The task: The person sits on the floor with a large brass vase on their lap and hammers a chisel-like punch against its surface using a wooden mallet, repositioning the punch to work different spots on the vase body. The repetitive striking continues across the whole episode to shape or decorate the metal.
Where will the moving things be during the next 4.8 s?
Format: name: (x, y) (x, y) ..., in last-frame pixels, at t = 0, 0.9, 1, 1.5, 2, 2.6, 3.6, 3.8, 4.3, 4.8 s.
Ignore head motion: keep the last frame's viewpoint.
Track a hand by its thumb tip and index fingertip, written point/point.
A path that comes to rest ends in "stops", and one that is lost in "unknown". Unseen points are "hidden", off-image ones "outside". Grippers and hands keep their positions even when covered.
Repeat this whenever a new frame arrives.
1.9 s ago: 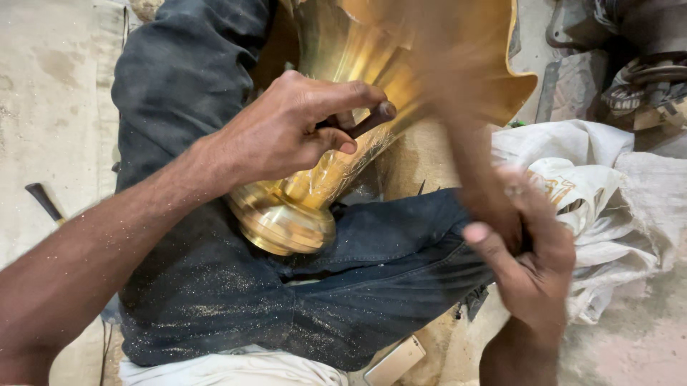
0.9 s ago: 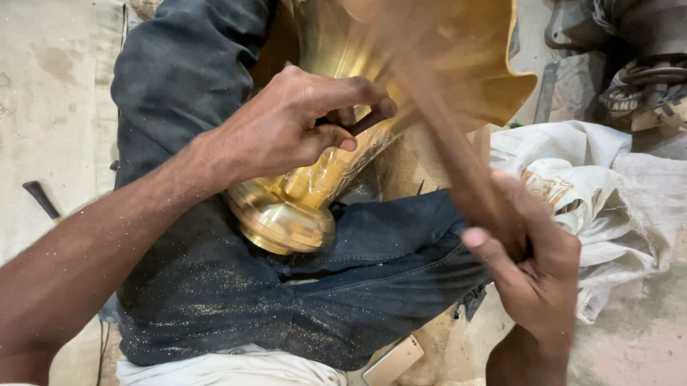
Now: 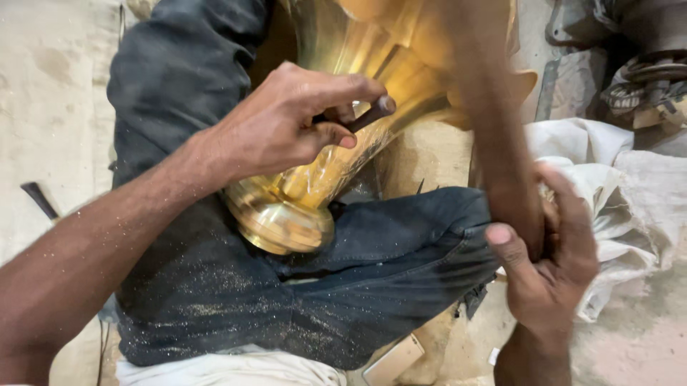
wooden mallet bar: (494, 118) (426, 115) (492, 119) (472, 118) (497, 119) (468, 106) (421, 104) (446, 119) (446, 109) (467, 120)
dark metal punch: (365, 118) (365, 119) (367, 115) (366, 113) (364, 112) (364, 107) (361, 108) stops
left hand: (353, 132)/(386, 93) (354, 127)/(386, 96) (356, 130)/(386, 96) (351, 125)/(382, 89) (353, 132)/(380, 92) (354, 127)/(382, 86) (348, 128)/(376, 82) (351, 124)/(376, 86) (347, 115)/(376, 83) (344, 117)/(371, 81)
right hand: (499, 222)/(553, 173) (463, 228)/(500, 173) (496, 219)/(544, 168) (491, 219)/(533, 168) (488, 216)/(533, 162) (480, 215)/(524, 169) (474, 212)/(505, 154) (477, 215)/(513, 158) (481, 218)/(526, 162) (477, 226)/(519, 167)

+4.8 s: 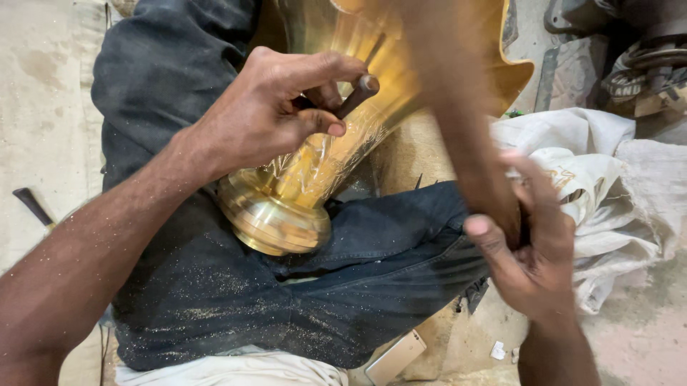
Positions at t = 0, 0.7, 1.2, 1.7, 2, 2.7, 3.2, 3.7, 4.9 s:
wooden mallet bar: (464, 113) (434, 105) (494, 103) (504, 91) (443, 110) (533, 84) (526, 83) (441, 94) (456, 69)
dark metal punch: (353, 99) (351, 98) (352, 93) (353, 94) (353, 93) (353, 94) (351, 94) (349, 93) (318, 80)
left hand: (338, 113)/(364, 76) (339, 104)/(363, 76) (338, 114)/(362, 76) (339, 115)/(364, 77) (336, 105)/(369, 70) (341, 116)/(367, 78) (340, 114)/(365, 76) (335, 106)/(358, 74) (327, 111)/(328, 70)
right hand: (476, 221)/(517, 160) (481, 222)/(518, 167) (500, 206)/(539, 151) (503, 201)/(552, 138) (486, 213)/(506, 157) (521, 199)/(581, 132) (490, 208)/(519, 152) (480, 218)/(514, 160) (429, 165)/(473, 134)

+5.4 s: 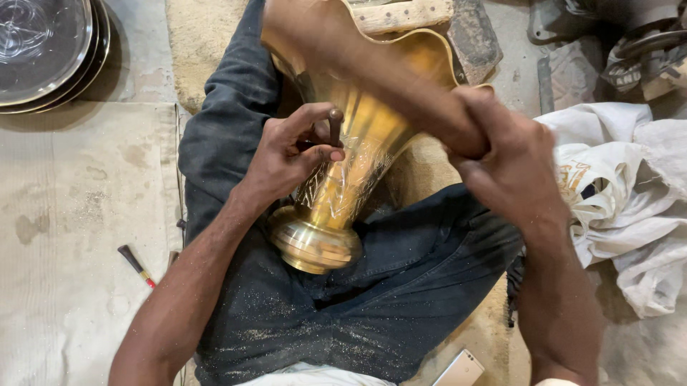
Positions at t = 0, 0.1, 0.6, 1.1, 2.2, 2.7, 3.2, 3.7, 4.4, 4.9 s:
wooden mallet bar: (376, 77) (387, 76) (366, 112) (370, 110) (385, 81) (389, 89) (388, 86) (385, 98) (411, 87) (372, 117)
dark metal punch: (335, 129) (336, 129) (338, 137) (340, 137) (342, 130) (343, 129) (343, 130) (342, 132) (337, 140) (338, 149)
left hand: (341, 153)/(339, 109) (341, 152)/(341, 109) (341, 155)/(338, 139) (346, 157)/(337, 135) (348, 157)/(344, 115) (349, 152)/(346, 111) (351, 153)/(346, 115) (352, 155)/(346, 118) (346, 162)/(346, 127) (348, 167)/(341, 125)
right hand: (442, 142)/(453, 98) (446, 158)/(442, 106) (461, 164)/(447, 119) (470, 163)/(453, 117) (479, 139)/(472, 90) (481, 139)/(473, 96) (480, 137)/(473, 97) (482, 153)/(470, 108) (457, 160)/(476, 115) (445, 168)/(444, 129)

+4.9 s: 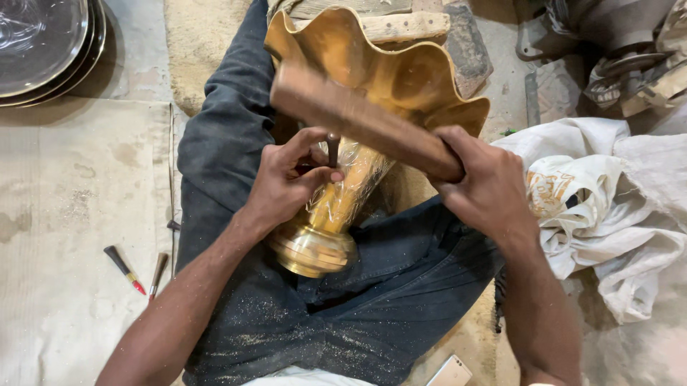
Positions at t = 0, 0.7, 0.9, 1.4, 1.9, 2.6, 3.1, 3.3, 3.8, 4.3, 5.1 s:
wooden mallet bar: (367, 123) (365, 117) (354, 129) (358, 132) (383, 88) (389, 96) (378, 114) (370, 131) (373, 128) (403, 116) (380, 131)
left hand: (343, 172)/(337, 130) (340, 175)/(334, 138) (340, 173)/(331, 154) (338, 175)/(339, 138) (342, 180)/(339, 141) (344, 179)/(345, 136) (344, 179)/(342, 137) (343, 179)/(344, 140) (342, 180)/(347, 145) (342, 179)/(349, 137) (345, 181)/(351, 141)
right hand: (437, 175)/(437, 138) (455, 152)/(440, 120) (449, 170)/(438, 136) (453, 170)/(449, 150) (451, 176)/(448, 157) (456, 161)/(456, 127) (458, 160)/(454, 121) (457, 186)/(449, 140) (449, 192)/(446, 145) (446, 181)/(463, 141) (459, 174)/(456, 137)

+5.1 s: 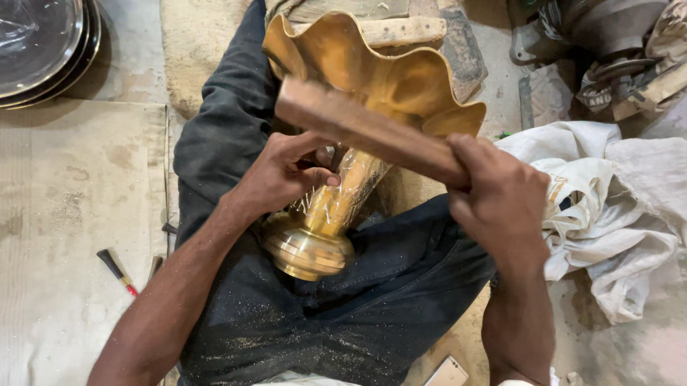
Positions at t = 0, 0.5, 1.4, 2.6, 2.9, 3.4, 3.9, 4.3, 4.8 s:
wooden mallet bar: (376, 134) (390, 104) (377, 141) (382, 130) (383, 130) (383, 130) (405, 157) (403, 140) (487, 115)
dark metal punch: (336, 159) (338, 156) (337, 157) (337, 150) (337, 151) (335, 152) (264, 109) (345, 177) (232, 112)
left hand: (341, 184)/(348, 143) (339, 182)/(346, 144) (342, 179)/(348, 138) (340, 171)/(346, 135) (341, 173)/(345, 134) (336, 167)/(346, 135) (283, 135)/(274, 111) (346, 192)/(358, 161) (272, 143)/(255, 111)
right hand: (455, 176)/(451, 139) (438, 179)/(453, 149) (459, 186)/(456, 161) (457, 186)/(451, 152) (456, 179)/(446, 137) (456, 178)/(445, 130) (454, 201)/(474, 161) (430, 188)/(446, 157) (432, 203)/(455, 184)

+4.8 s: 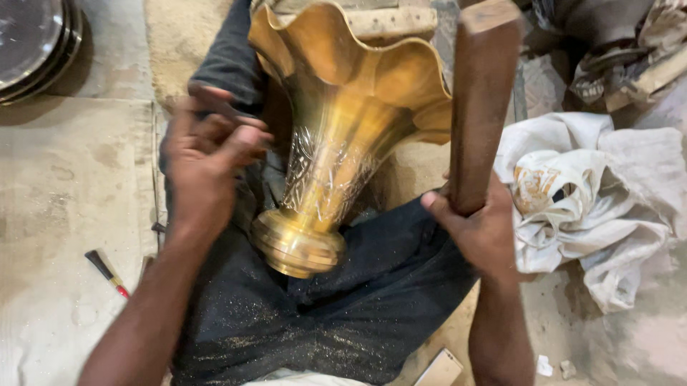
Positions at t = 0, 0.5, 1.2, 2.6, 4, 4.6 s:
wooden mallet bar: (480, 107) (524, 98) (418, 70) (354, 139) (384, 134) (365, 164)
dark metal punch: (220, 107) (274, 182) (258, 166) (327, 176) (328, 174) (324, 179)
left hand: (262, 139)/(244, 106) (297, 199)/(279, 164) (280, 179)/(258, 147) (327, 194)/(334, 154) (329, 192)/(335, 157) (325, 191)/(338, 161)
right hand: (426, 197)/(449, 177) (438, 157)/(469, 122) (407, 164)/(431, 108) (431, 177)/(422, 145) (416, 193)/(417, 161) (433, 202)/(427, 172)

